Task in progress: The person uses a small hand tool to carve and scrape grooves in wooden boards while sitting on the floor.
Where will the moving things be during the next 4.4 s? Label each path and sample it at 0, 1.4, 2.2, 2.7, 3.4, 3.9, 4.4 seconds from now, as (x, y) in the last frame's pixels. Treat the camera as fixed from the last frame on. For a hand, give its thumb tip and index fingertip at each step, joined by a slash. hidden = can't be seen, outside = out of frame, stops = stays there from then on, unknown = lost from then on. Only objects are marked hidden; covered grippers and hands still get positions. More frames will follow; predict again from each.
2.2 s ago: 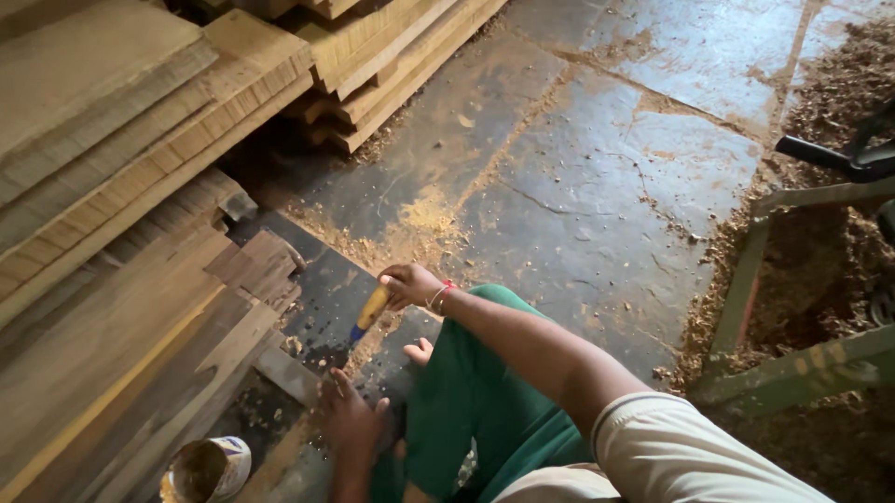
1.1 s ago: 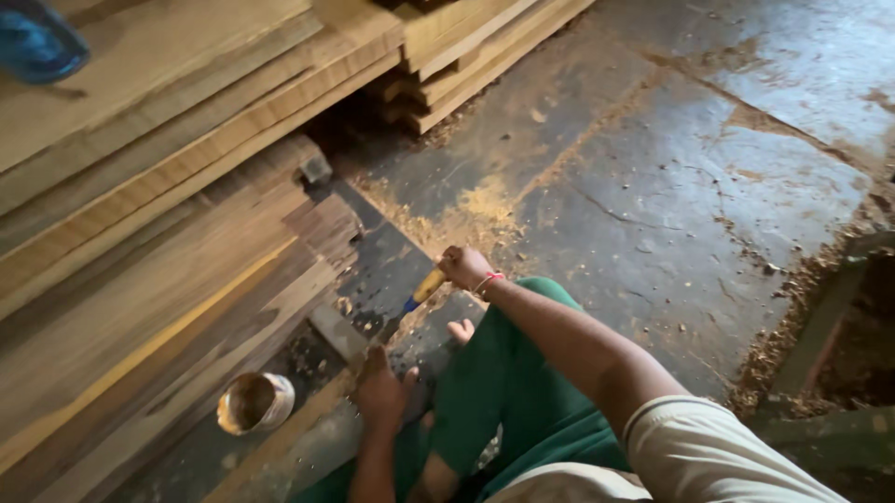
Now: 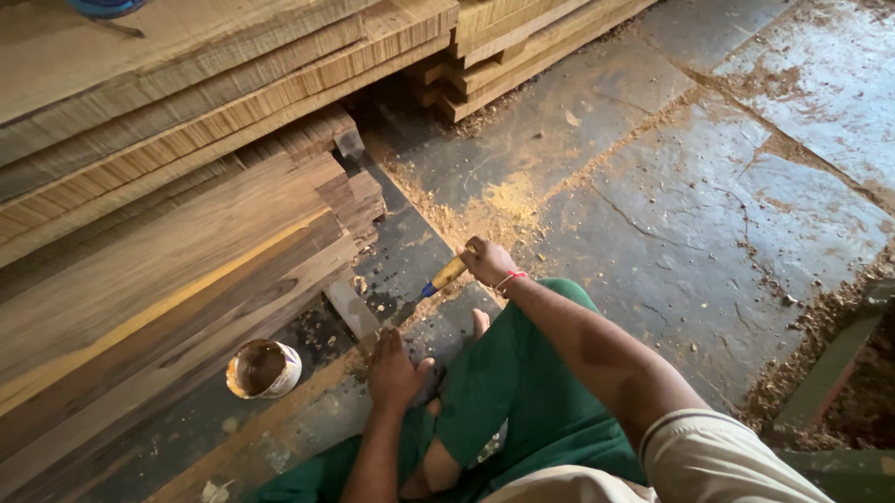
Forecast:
wooden-handled chisel with blue collar: (428, 291) (425, 284) (412, 277) (414, 271) (408, 278) (418, 278) (407, 285)
left hand: (430, 362)/(391, 328) (431, 290)/(416, 288) (418, 281)/(404, 279) (420, 275)/(407, 271) (421, 282)/(405, 278) (427, 284)/(412, 280) (409, 292)/(398, 295)
right hand: (459, 251)/(467, 250) (456, 259)/(464, 244) (442, 262)/(452, 244) (445, 257)/(455, 239) (439, 258)/(448, 241) (443, 254)/(455, 244) (436, 239)/(449, 242)

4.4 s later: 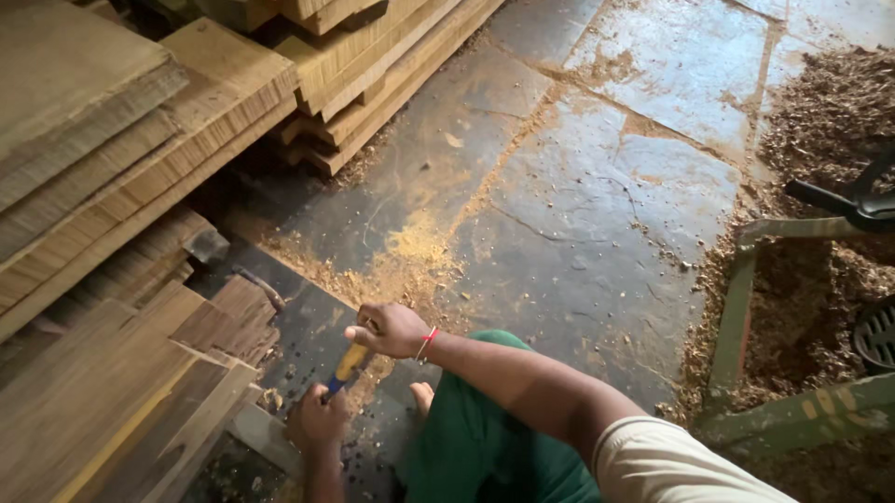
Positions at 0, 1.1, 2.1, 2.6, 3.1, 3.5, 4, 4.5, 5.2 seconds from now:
wooden-handled chisel with blue collar: (333, 387) (337, 416) (365, 402) (369, 383) (369, 384) (370, 384) (372, 385) (372, 386) (371, 377)
left hand: (339, 388)/(329, 394) (333, 422)/(320, 426) (358, 429)/(327, 414) (300, 437)/(297, 434) (304, 440)/(301, 445) (306, 439)/(300, 441) (306, 442)/(299, 439) (306, 442)/(292, 435) (307, 425)/(301, 426)
right hand: (347, 335)/(364, 328) (449, 332)/(465, 324) (390, 383)/(384, 373) (396, 372)/(392, 357) (393, 367)/(392, 357) (394, 369)/(393, 358) (394, 369)/(393, 357) (396, 369)/(393, 358) (398, 363)/(391, 351)

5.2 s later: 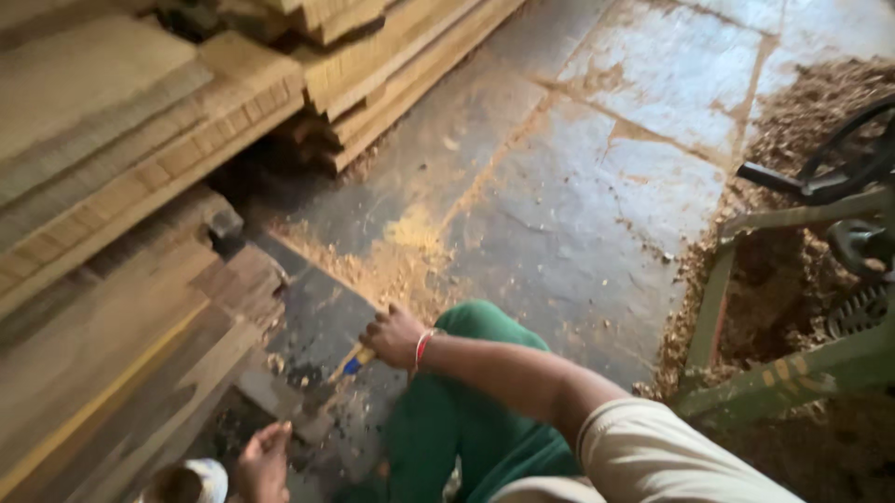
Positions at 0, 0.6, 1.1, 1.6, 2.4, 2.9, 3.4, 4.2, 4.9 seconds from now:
left hand: (288, 418)/(281, 421) (273, 423)/(278, 423) (263, 431)/(271, 419) (272, 443)/(275, 424) (265, 422)/(274, 425) (268, 428)/(279, 429) (263, 427)/(275, 430) (271, 435)/(276, 436) (271, 428)/(284, 431)
right hand: (375, 354)/(369, 342) (375, 363)/(371, 349) (373, 360)/(365, 344) (371, 355)/(361, 344) (365, 376)/(366, 355) stops

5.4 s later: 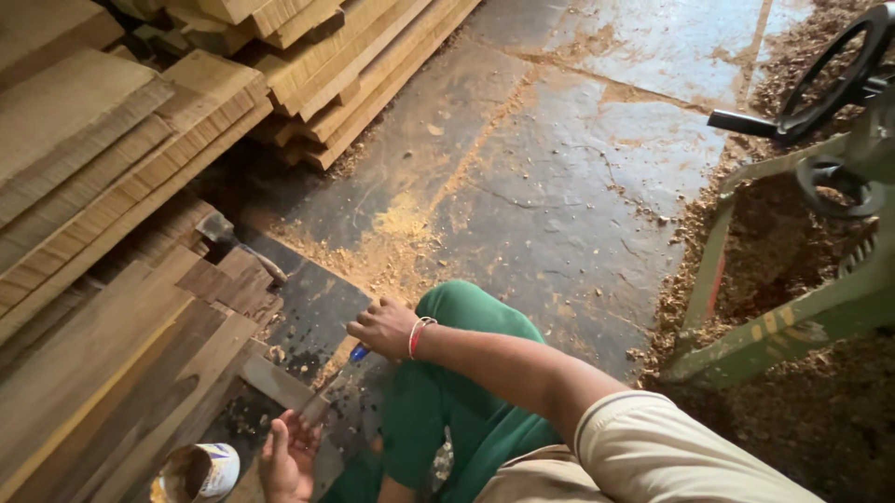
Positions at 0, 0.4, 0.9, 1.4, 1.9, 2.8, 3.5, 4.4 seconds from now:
wooden-handled chisel with blue collar: (355, 356) (357, 358) (353, 369) (351, 374) (355, 377) (353, 384) (350, 385) (359, 399)
left hand: (282, 421)/(290, 413) (302, 421)/(297, 412) (298, 431)/(302, 429) (278, 449)/(282, 431) (273, 440)/(284, 428) (275, 443)/(280, 437) (274, 446)/(274, 438) (231, 486)/(244, 491)
right hand: (374, 347)/(359, 330) (370, 340)/(365, 333) (376, 347)/(369, 332) (378, 365)/(370, 344) (382, 372)/(369, 352) (374, 386)/(379, 360) (371, 389)/(380, 362) (375, 404)/(379, 388)

